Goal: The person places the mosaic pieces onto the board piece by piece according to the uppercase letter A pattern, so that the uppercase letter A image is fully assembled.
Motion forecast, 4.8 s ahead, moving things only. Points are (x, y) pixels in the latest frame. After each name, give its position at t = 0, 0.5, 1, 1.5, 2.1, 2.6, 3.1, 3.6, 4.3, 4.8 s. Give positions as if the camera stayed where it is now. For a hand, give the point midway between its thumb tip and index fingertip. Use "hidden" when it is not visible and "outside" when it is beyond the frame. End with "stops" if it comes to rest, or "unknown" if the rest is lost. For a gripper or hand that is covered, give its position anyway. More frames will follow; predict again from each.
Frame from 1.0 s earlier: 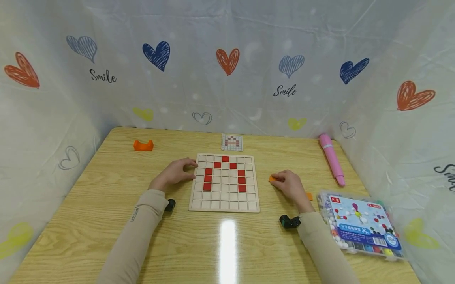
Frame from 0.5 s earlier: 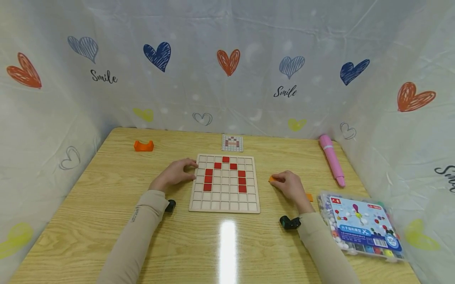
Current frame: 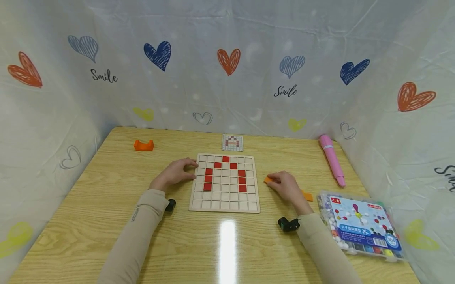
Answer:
orange square mosaic tile: (268, 180) (250, 176) (229, 179) (218, 179) stops
orange square mosaic tile: hidden (300, 193) (300, 193) (300, 193) (300, 193) (300, 193) hidden hidden (284, 189) (284, 188)
right hand: (266, 180) (248, 177) (227, 178) (216, 178) (216, 178) (247, 178) (288, 185) (281, 188) stops

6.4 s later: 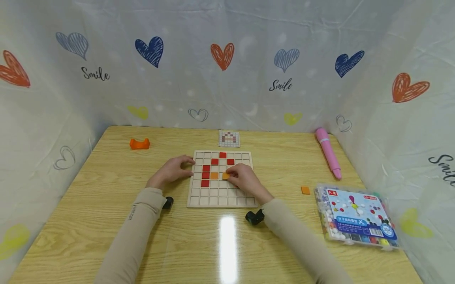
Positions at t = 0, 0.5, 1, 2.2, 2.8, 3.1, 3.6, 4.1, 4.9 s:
orange square mosaic tile: (306, 190) (306, 190) (306, 190) (306, 190) (293, 186) (289, 183) (285, 184) (280, 182) (277, 179)
right hand: (225, 175) (222, 176) (221, 175) (284, 184) (285, 181) (282, 179) (284, 183) (280, 182) (277, 179)

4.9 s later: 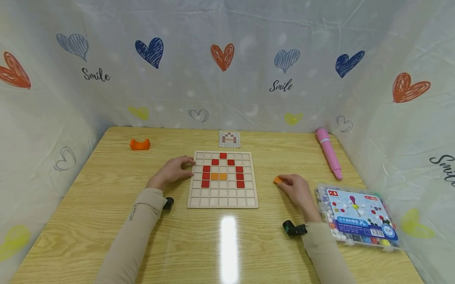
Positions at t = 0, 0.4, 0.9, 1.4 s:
orange square mosaic tile: (277, 180) (262, 173) (243, 173) (233, 176)
right hand: (277, 180) (261, 174) (241, 173) (230, 176)

